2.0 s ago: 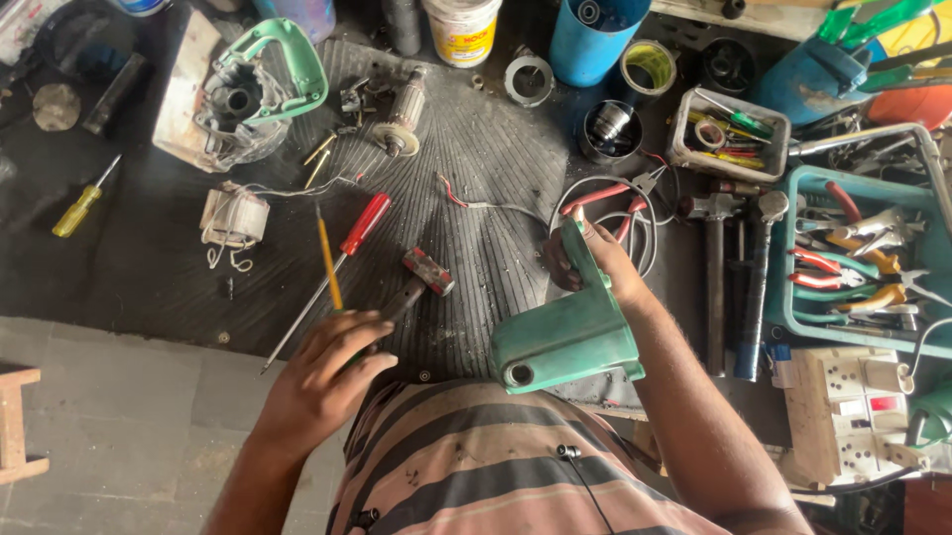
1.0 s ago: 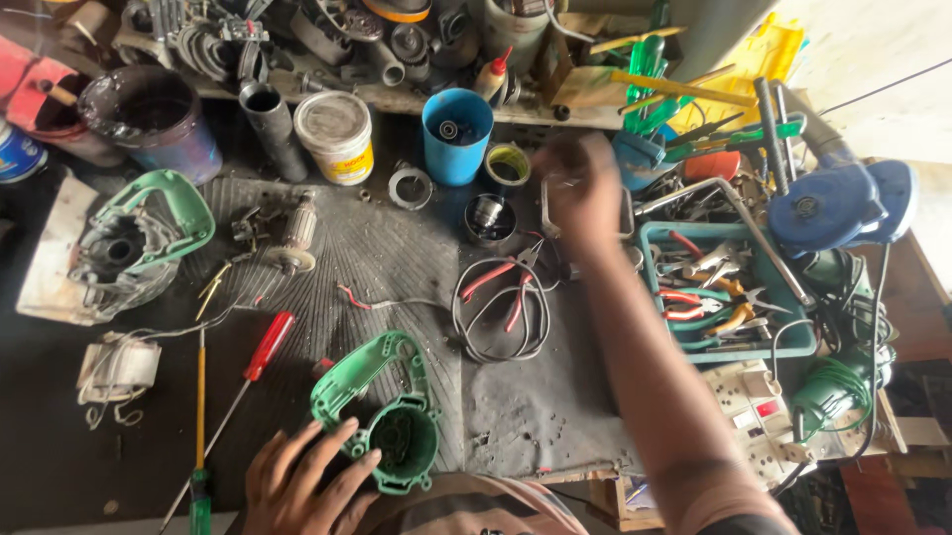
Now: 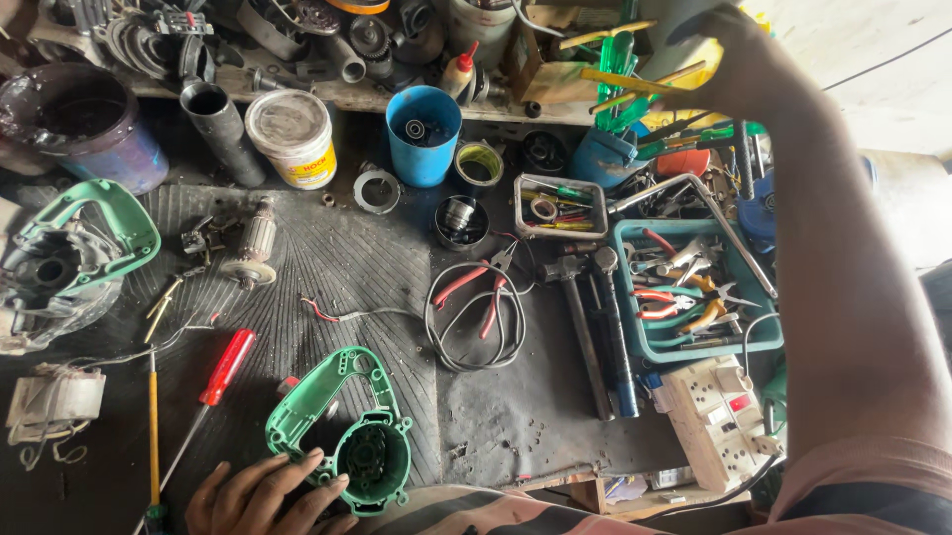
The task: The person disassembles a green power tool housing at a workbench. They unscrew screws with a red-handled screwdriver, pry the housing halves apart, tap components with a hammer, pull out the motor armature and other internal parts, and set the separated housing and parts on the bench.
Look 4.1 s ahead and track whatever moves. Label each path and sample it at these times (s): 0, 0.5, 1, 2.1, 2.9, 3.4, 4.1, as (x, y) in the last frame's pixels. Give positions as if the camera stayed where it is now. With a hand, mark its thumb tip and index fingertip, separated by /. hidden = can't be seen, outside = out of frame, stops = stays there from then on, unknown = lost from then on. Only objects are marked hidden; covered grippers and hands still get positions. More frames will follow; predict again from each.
green plastic motor housing with handle: (348, 434) (345, 435) (350, 434) (318, 523) (325, 477) (304, 475) (295, 473)
left hand: (351, 507)/(332, 477) (351, 511)/(332, 485) (351, 512)/(334, 482) (387, 457)/(318, 357) outside outside outside
right hand: (641, 109)/(657, 34) (638, 126)/(643, 37) outside (484, 243)/(506, 167) (300, 453)/(297, 410) (293, 473)/(292, 426) (278, 469)/(309, 425)

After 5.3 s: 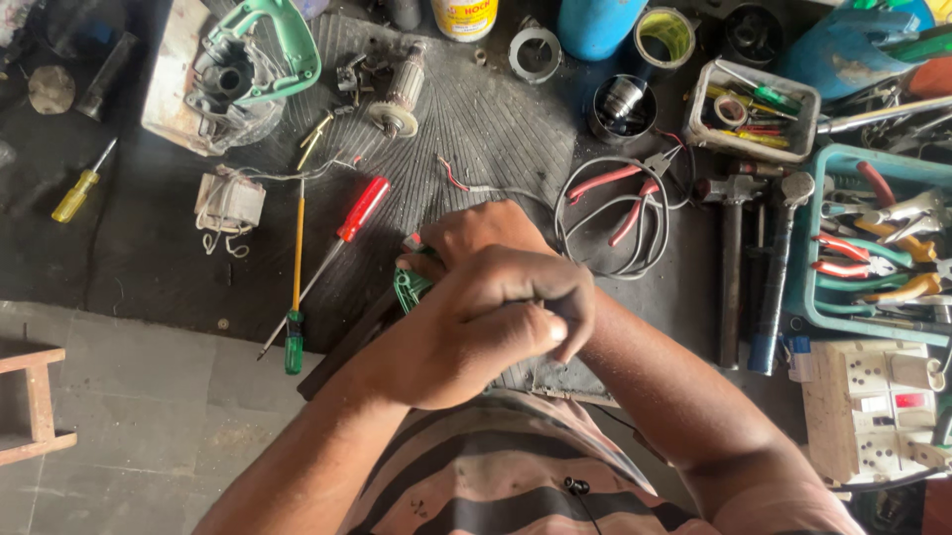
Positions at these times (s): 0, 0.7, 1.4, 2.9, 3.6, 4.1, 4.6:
green plastic motor housing with handle: (412, 287) (460, 303) (463, 312) (432, 314) (439, 318) (440, 309) (438, 307)
long blue-handled screwdriver: hidden (469, 335) (479, 299) (462, 323) (431, 318) (416, 317) (408, 308)
left hand: (556, 330)/(557, 359) (502, 344)/(488, 339) (503, 400)/(473, 381) (487, 429)/(461, 420) (456, 388)/(439, 400) (456, 402)/(437, 424) (446, 395)/(425, 410)
right hand: (405, 269)/(447, 254) (400, 244)/(477, 245) (402, 247)/(477, 246) (437, 383)/(485, 289) (471, 308)/(460, 294) (448, 321)/(455, 295) (432, 332)/(454, 293)

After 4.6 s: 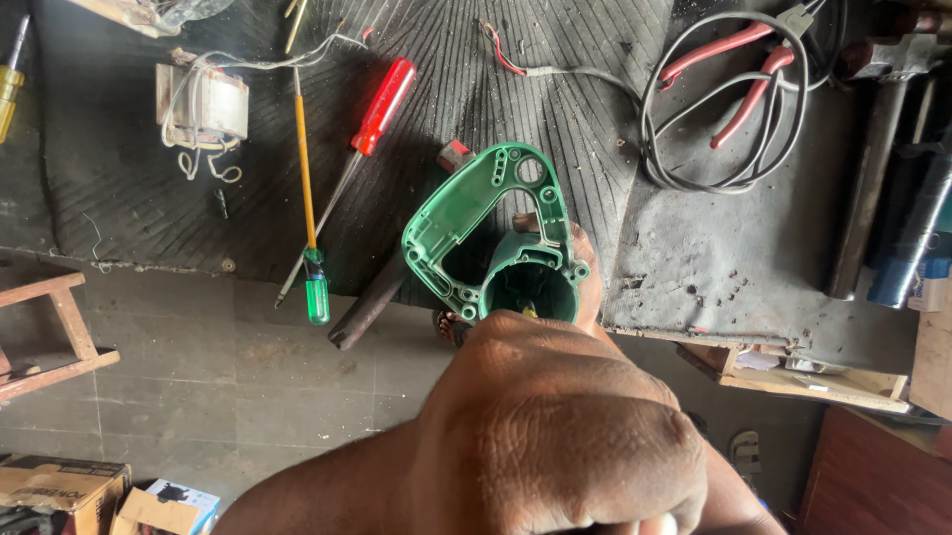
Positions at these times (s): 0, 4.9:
green plastic motor housing with handle: (498, 245) (419, 437)
right hand: (500, 284)/(523, 228) outside/(305, 264)

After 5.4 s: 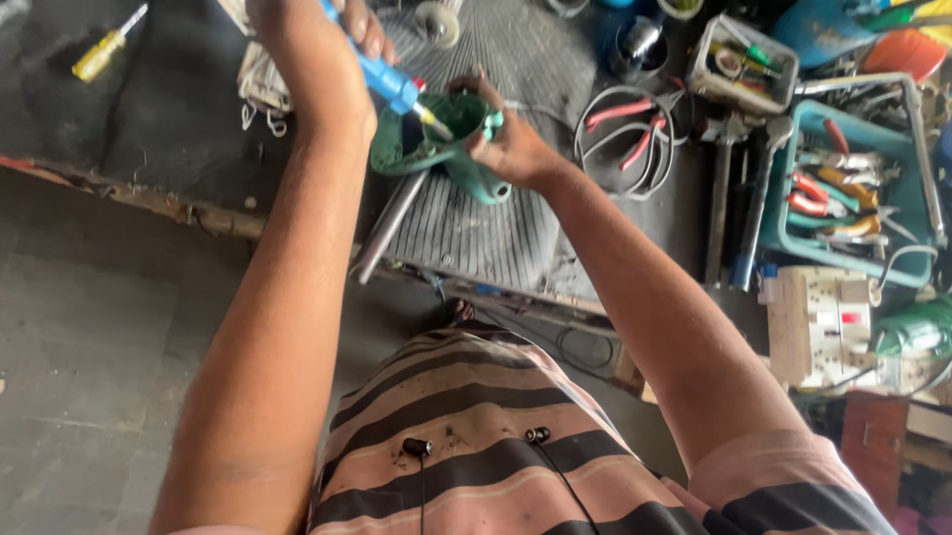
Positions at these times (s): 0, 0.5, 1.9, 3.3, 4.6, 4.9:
green plastic motor housing with handle: (446, 141) (478, 116) (521, 122) (521, 114) (547, 110) (543, 119)
long blue-handled screwdriver: (396, 89) (415, 53) (578, 122) hidden (577, 77) (584, 23)
left hand: outside outside (608, 118)/(592, 131) (669, 46)/(650, 67) (551, 205)/(543, 205) (550, 168)/(527, 168)
right hand: (441, 138)/(424, 56) (499, 82)/(457, 48) (519, 214)/(565, 135) (494, 56)/(536, 83) (503, 46)/(546, 68) (500, 59)/(546, 78)

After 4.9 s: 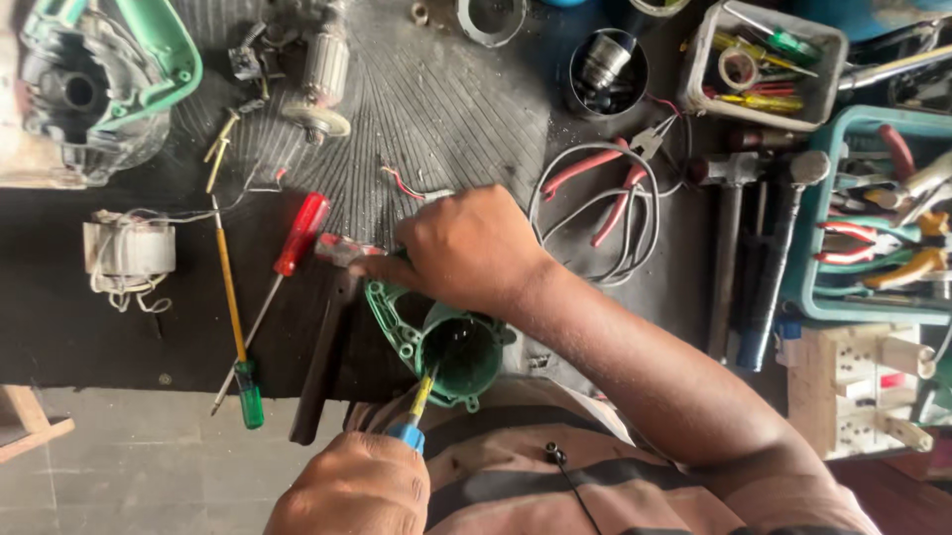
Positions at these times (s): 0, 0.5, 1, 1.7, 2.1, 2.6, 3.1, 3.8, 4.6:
green plastic motor housing with handle: (442, 345) (443, 368) (474, 365) (544, 466) (538, 486) (414, 420) (336, 449) outside outside
long blue-handled screwdriver: (409, 428) (371, 482) (376, 407) (380, 340) (381, 322) stops
left hand: outside/(395, 532) outside unknown
right hand: (367, 275)/(444, 262) (362, 302)/(445, 283) (430, 287)/(485, 289) (745, 376)/(655, 344) (715, 400)/(638, 365) outside/(663, 504) outside (710, 412)/(726, 370) outside

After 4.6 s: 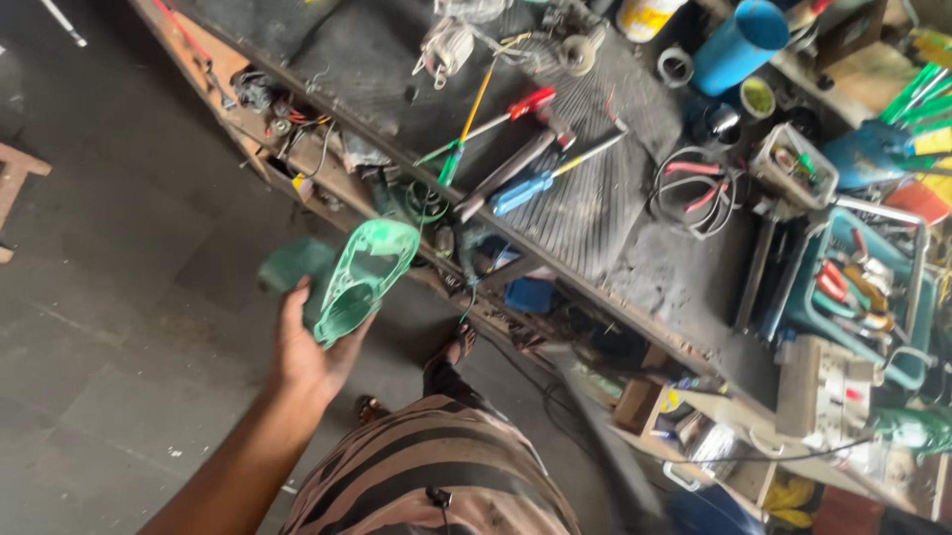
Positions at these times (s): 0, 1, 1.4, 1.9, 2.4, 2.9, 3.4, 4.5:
green plastic motor housing with handle: (342, 282) (342, 312) (327, 310) (338, 334) (317, 335) (329, 329) (317, 333) (347, 336)
blue electric air blower: (677, 505) (537, 430) (529, 440) (534, 442) (524, 449) (519, 450) (533, 450) (549, 456)
left hand: (302, 283)/(329, 270) (316, 301)/(329, 293) (293, 308)/(324, 293) (309, 328)/(335, 312) (287, 323)/(309, 311) (346, 351)/(300, 294) (305, 345)/(323, 299) (332, 349)/(349, 305)
right hand: (660, 489)/(654, 466) (547, 462)/(561, 422) (540, 455)/(551, 436) (544, 448)/(557, 440) (533, 468)/(550, 436) (522, 470)/(547, 434) (532, 466)/(558, 437) (540, 462)/(562, 435)

